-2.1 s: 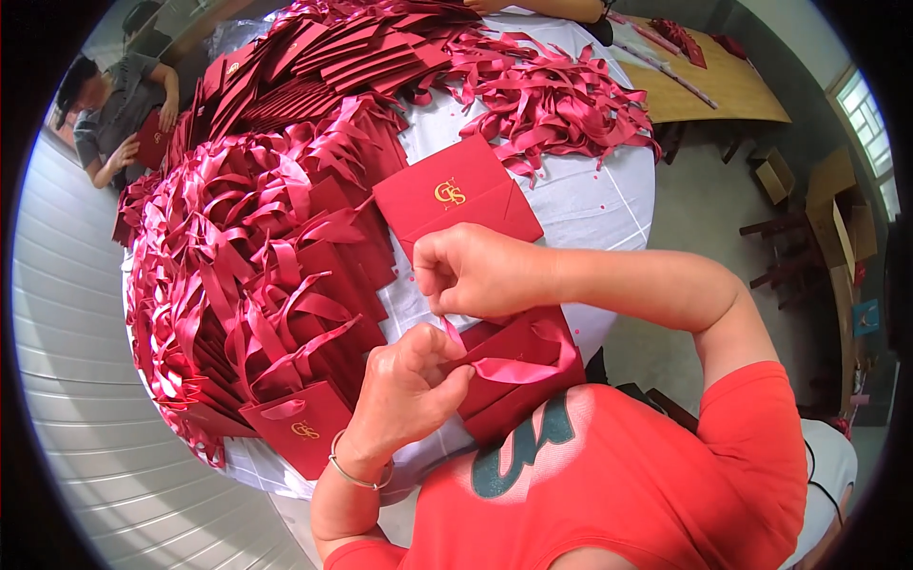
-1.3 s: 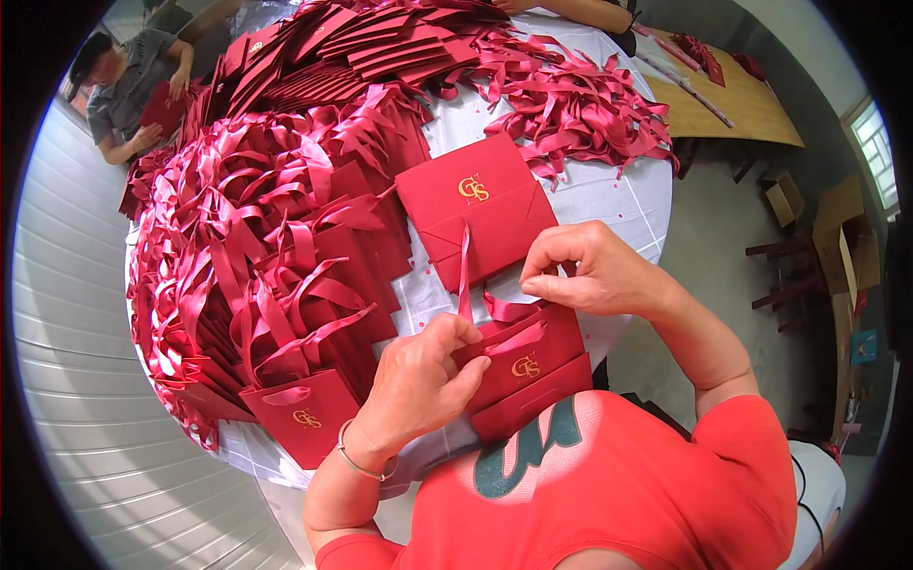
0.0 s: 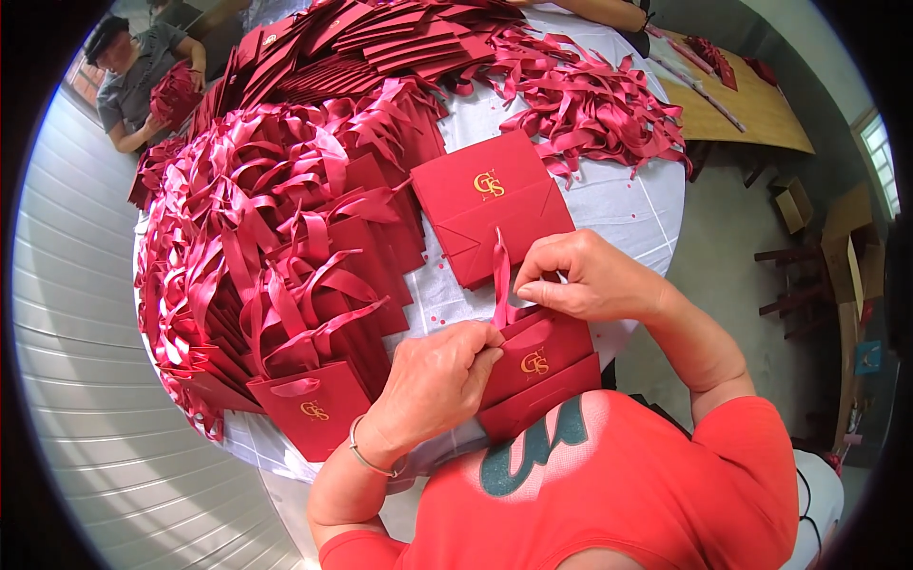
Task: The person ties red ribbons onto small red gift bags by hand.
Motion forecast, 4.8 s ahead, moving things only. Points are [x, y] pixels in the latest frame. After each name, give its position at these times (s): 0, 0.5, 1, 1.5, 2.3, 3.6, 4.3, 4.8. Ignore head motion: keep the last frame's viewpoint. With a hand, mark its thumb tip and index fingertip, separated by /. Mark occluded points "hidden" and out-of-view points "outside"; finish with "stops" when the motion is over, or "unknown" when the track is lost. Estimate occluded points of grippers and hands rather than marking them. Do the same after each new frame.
small red gift bag with gold logo: [534, 373] [538, 372] [538, 378] [532, 390] [527, 374] [488, 348] hidden hidden
red satin ribbon: [505, 306] [513, 308] [526, 311] [562, 327] [547, 310] [555, 319] stops
left hand: [496, 354]/[493, 345] [503, 358]/[501, 349] [509, 359]/[502, 345] [498, 367]/[504, 345] [504, 376]/[478, 320] [544, 390]/[505, 309] unknown
right hand: [527, 297]/[526, 289] [529, 313]/[538, 312] [536, 276]/[544, 286] [589, 304]/[592, 305] [575, 299]/[584, 291] [603, 317]/[609, 308] [622, 320]/[623, 300] [610, 311]/[614, 299]

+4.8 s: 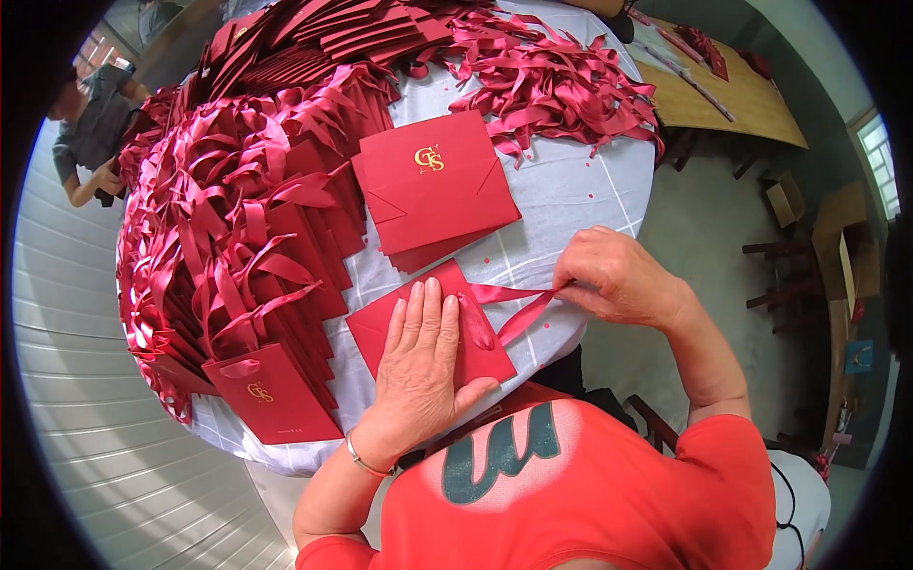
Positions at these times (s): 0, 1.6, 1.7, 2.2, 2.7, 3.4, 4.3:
red satin ribbon: [502, 305] [503, 301] [496, 302] [474, 299] [490, 320] [490, 311] [495, 311]
right hand: [562, 298]/[566, 284] [564, 302]/[557, 282] [542, 324]/[535, 309] [466, 305]/[482, 294] [467, 289]/[480, 301] [514, 320]/[507, 307] [541, 329]/[544, 321]

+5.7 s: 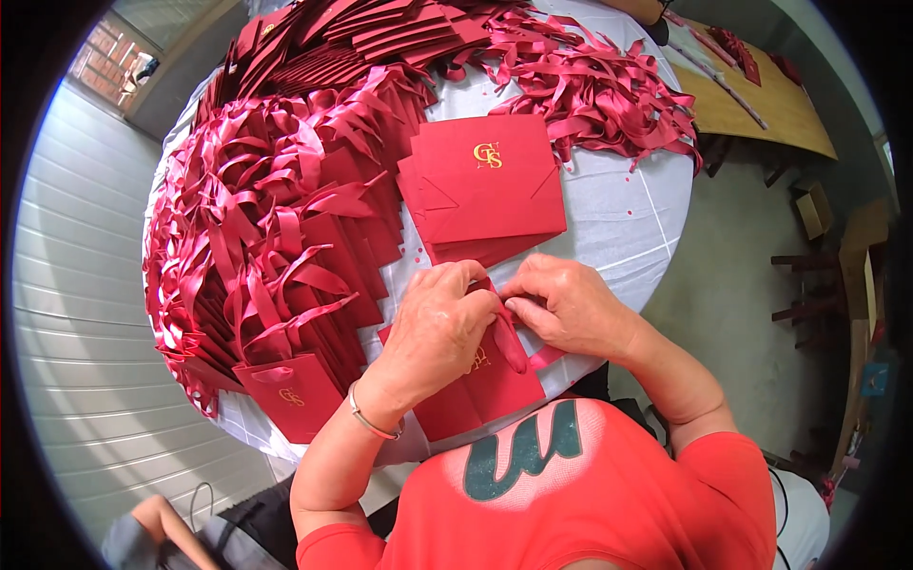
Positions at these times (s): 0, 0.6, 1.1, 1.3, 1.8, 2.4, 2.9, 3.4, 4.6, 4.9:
small red gift bag with gold logo: [464, 362] [455, 377] [453, 383] [454, 385] [453, 390] [456, 391] [455, 391] [453, 389] [461, 390] [465, 390]
red satin ribbon: [511, 336] [499, 357] [501, 366] [504, 370] [506, 352] [500, 350] [499, 349] [518, 343] [486, 326] [498, 350]
left hand: [485, 319]/[489, 307] [471, 337]/[473, 329] [475, 343]/[465, 328] [476, 346]/[460, 325] [465, 346]/[445, 322] [464, 343]/[443, 318] [465, 345]/[442, 320] [467, 344]/[449, 321] [454, 325]/[454, 318] [459, 328]/[459, 320]
right hand: [516, 305]/[509, 292] [501, 331]/[491, 322] [500, 336]/[502, 330] [504, 337]/[503, 331] [522, 328]/[508, 314] [534, 386]/[525, 374] [552, 373]/[547, 363] [599, 299]/[580, 271] [483, 341]/[488, 331] [481, 339]/[487, 342]

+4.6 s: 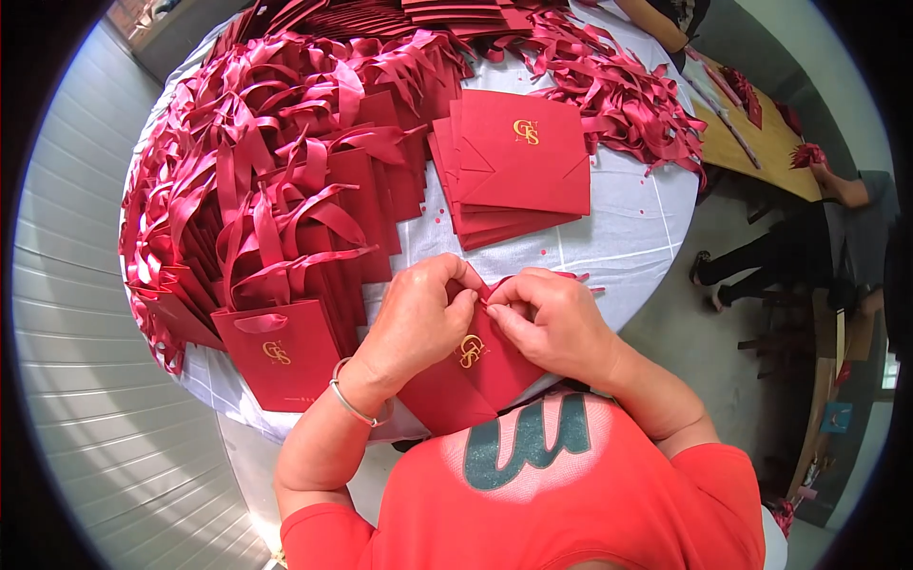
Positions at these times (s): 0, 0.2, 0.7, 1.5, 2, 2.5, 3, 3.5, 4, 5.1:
small red gift bag with gold logo: [466, 362] [471, 362] [469, 363] [472, 361] [470, 364] [471, 364] [472, 361] [473, 363] [472, 363] [497, 352]
red satin ribbon: [496, 299] [506, 325] [509, 326] [518, 317] [531, 316] [530, 313] [533, 307] [533, 310] [515, 333] [531, 282]
left hand: [468, 292]/[468, 286] [473, 296]/[473, 288] [479, 308]/[479, 298] [484, 310]/[474, 298] [482, 316]/[472, 300] [483, 318]/[475, 301] [482, 318]/[476, 302] [474, 309]/[476, 298] [477, 309]/[473, 300] [478, 277]/[477, 266]
right hand: [495, 312]/[502, 303] [495, 310]/[498, 314] [515, 317]/[511, 320] [567, 335]/[560, 325] [598, 287]/[594, 262] [578, 288]/[579, 275] [596, 270]/[591, 262] [597, 291]/[591, 269] [517, 302]/[519, 289] [554, 348]/[539, 325]

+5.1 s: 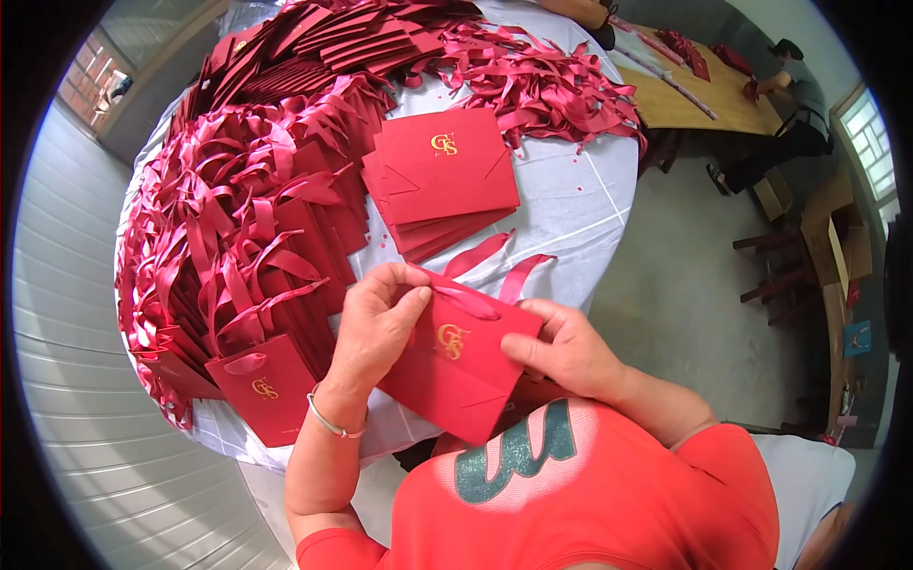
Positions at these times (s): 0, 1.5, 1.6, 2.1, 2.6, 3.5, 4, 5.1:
small red gift bag with gold logo: [456, 356] [466, 304] [465, 323] [459, 342] [447, 339] [438, 342] [438, 342] [447, 346]
red satin ribbon: [478, 285] [408, 235] [417, 250] [394, 266] [395, 265] [377, 255] [377, 255] [382, 262]
red satin ribbon: hidden hidden hidden hidden [519, 137] [470, 309] [455, 296] [470, 291]
left hand: [426, 291]/[424, 281] [386, 284]/[377, 246] [396, 284]/[394, 252] [440, 315]/[439, 288] [440, 309]/[437, 284] [414, 276]/[425, 265] [406, 275]/[419, 267] [417, 296]/[423, 281]
right hand: [506, 340]/[491, 323] [513, 270]/[510, 264] [510, 290]/[510, 281] [528, 179]/[532, 168] [529, 164]/[544, 158] [560, 353]/[549, 348] [536, 284]/[521, 253] [474, 296]/[462, 281]

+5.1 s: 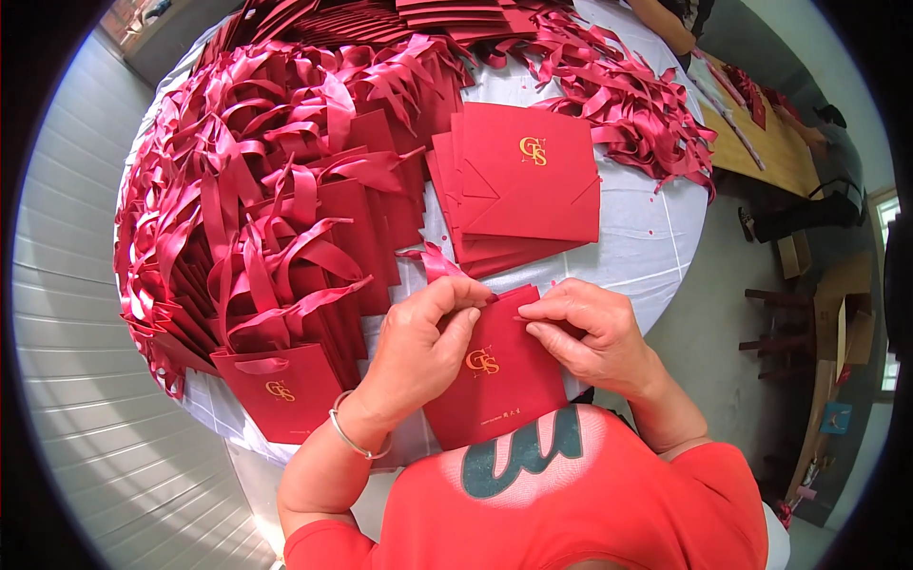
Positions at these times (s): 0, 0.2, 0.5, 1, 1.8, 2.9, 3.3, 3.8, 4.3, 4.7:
small red gift bag with gold logo: [491, 370] [489, 373] [490, 373] [490, 372] [498, 393] [514, 419] stops
red satin ribbon: [435, 264] [434, 263] [437, 266] [436, 267] [450, 287] [475, 322] [474, 318] [475, 314] [448, 326] [433, 350]
red satin ribbon: [531, 322] [527, 323] [522, 325] [509, 321] [567, 351] [589, 364] [580, 367] [564, 348] [558, 356] [569, 356]
left hand: [469, 311]/[478, 295] [476, 317]/[487, 299] [478, 322]/[488, 308] [478, 321]/[488, 306] [518, 350]/[504, 325] [546, 382]/[528, 373] [541, 382]/[518, 371] [541, 379]/[519, 369] [540, 378]/[521, 369] [542, 382]/[528, 374]
right hand: [533, 327]/[526, 310] [532, 334]/[529, 317] [525, 330]/[531, 322] [519, 331]/[527, 329] [520, 326]/[527, 313] [524, 366]/[556, 366] [523, 373]/[537, 374] [505, 277]/[502, 282] [458, 309]/[473, 294] [461, 342]/[469, 319]

